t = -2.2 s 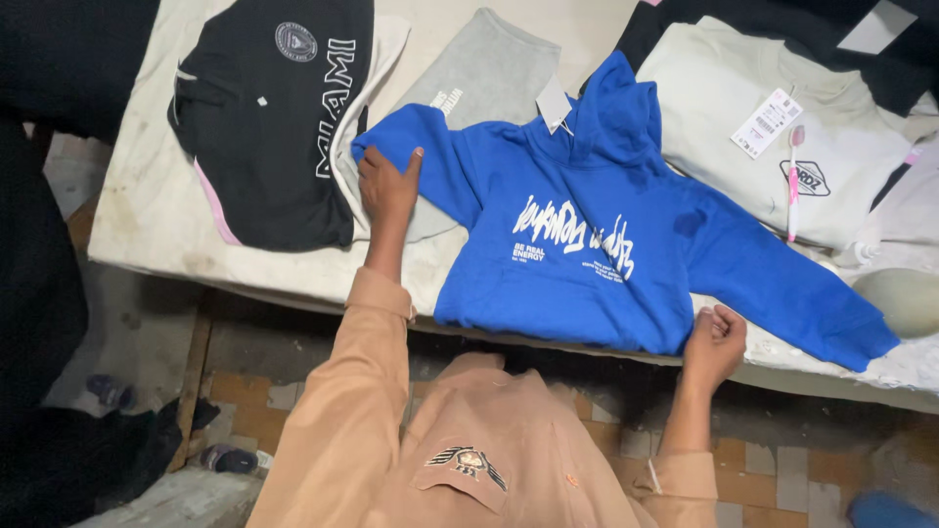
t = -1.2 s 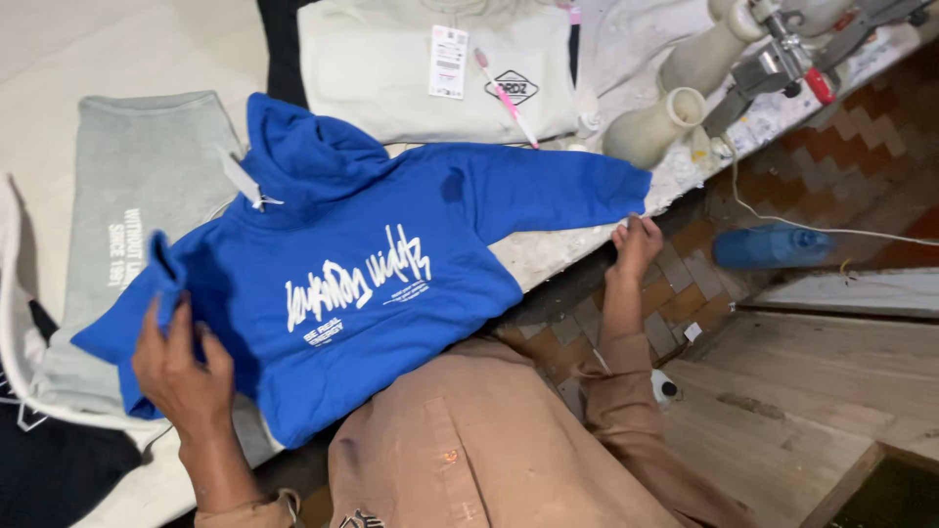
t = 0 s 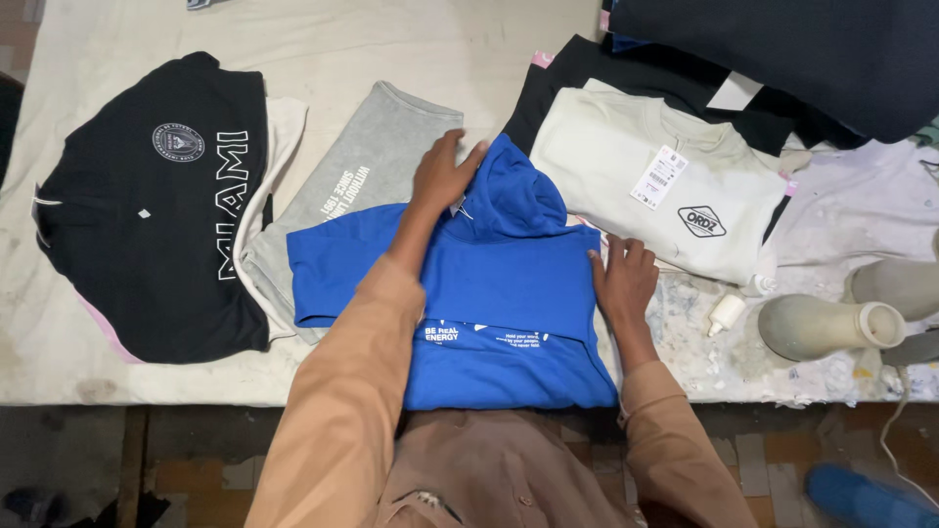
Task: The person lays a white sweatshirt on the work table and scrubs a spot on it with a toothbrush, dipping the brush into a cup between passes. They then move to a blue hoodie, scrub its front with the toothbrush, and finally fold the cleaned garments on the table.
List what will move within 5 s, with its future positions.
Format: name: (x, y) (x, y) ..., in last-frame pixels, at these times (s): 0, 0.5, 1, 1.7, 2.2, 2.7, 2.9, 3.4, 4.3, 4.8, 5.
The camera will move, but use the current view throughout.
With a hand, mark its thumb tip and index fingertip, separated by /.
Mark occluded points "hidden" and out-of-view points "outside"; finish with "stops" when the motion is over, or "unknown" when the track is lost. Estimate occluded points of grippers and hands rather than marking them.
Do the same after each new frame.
blue hoodie: (506, 293) (476, 320) (471, 321) (490, 329) (483, 325) (506, 230) (469, 275) (484, 243) (572, 491) (503, 249) (500, 241)
pink and white toothbrush: hidden (703, 297) (703, 326) stops
left hand: (495, 134)/(465, 121) (510, 403)/(537, 361) (504, 388)/(495, 380) (402, 305)/(385, 249) (398, 305)/(399, 292) (747, 481)/(694, 361) (531, 479)/(542, 426) (448, 219)/(438, 205) (261, 465)/(306, 450) (377, 312)/(362, 323) (433, 377)/(420, 397)
right hand: (593, 245)/(610, 228) (699, 316)/(728, 304) (510, 419)/(501, 411) (632, 372)/(639, 360) (514, 314)/(544, 276) (697, 31)/outside (701, 188)/(694, 163) (573, 259)/(572, 257) (839, 418)/(835, 379) (647, 304)/(667, 288) (604, 336)/(627, 336)

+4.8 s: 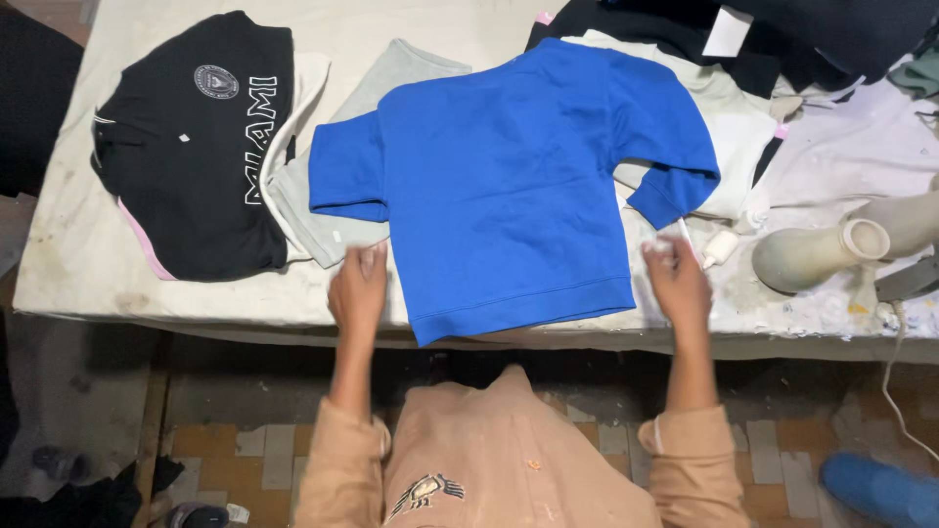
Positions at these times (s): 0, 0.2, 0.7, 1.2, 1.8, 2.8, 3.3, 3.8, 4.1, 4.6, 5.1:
blue hoodie: (506, 191) (504, 193) (504, 255) (500, 248) (497, 247) (508, 243) (513, 256) (527, 261) (525, 253) (524, 239) (495, 231)
left hand: (388, 244)/(373, 259) (439, 320)/(426, 344) (395, 383)/(392, 383) (333, 185)/(360, 187) (324, 199)/(339, 189) (456, 238)/(430, 202) (449, 180)/(420, 175) (448, 260)/(470, 246) (492, 194)/(462, 182) (509, 192)/(477, 160) (445, 199)/(426, 178)
right hand: (643, 243)/(663, 232) (604, 283)/(627, 287) (596, 400)/(605, 395) (591, 182)/(600, 172) (554, 150)/(547, 166) (519, 152)/(512, 136) (594, 243)/(572, 227) (673, 200)/(717, 191) (752, 197)/(772, 179) (651, 209)/(696, 170) (522, 246)/(530, 206)

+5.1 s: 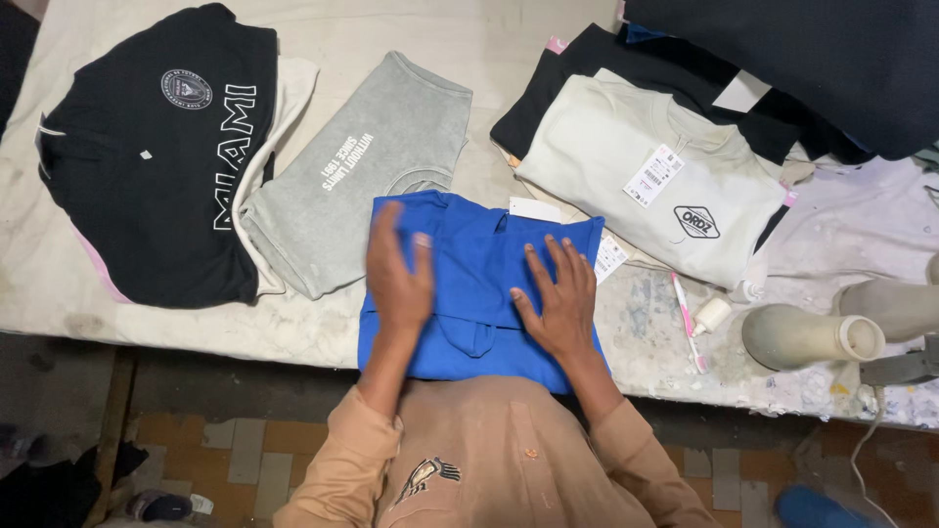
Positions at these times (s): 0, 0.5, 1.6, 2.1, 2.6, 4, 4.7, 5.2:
blue hoodie: (481, 286) (488, 278) (488, 278) (492, 274) (653, 215) (631, 171) stops
grey printed sweatshirt: (355, 169) (355, 169) (355, 169) (355, 169) (355, 169) (355, 169) (324, 220) (389, 175)
left hand: (432, 241)/(414, 212) (341, 315)/(333, 327) (358, 289)/(348, 287) (398, 274)/(361, 278) (483, 135)/(471, 117) (324, 295)/(313, 267) (142, 160)/(150, 171) (149, 58)/outside
right hand: (509, 291)/(522, 250) (614, 339)/(615, 340) (632, 313)/(642, 300) (572, 288)/(599, 289) (760, 276)/(764, 245) (489, 206)/(477, 180) (477, 127)/(475, 125) (590, 114)/(639, 70)

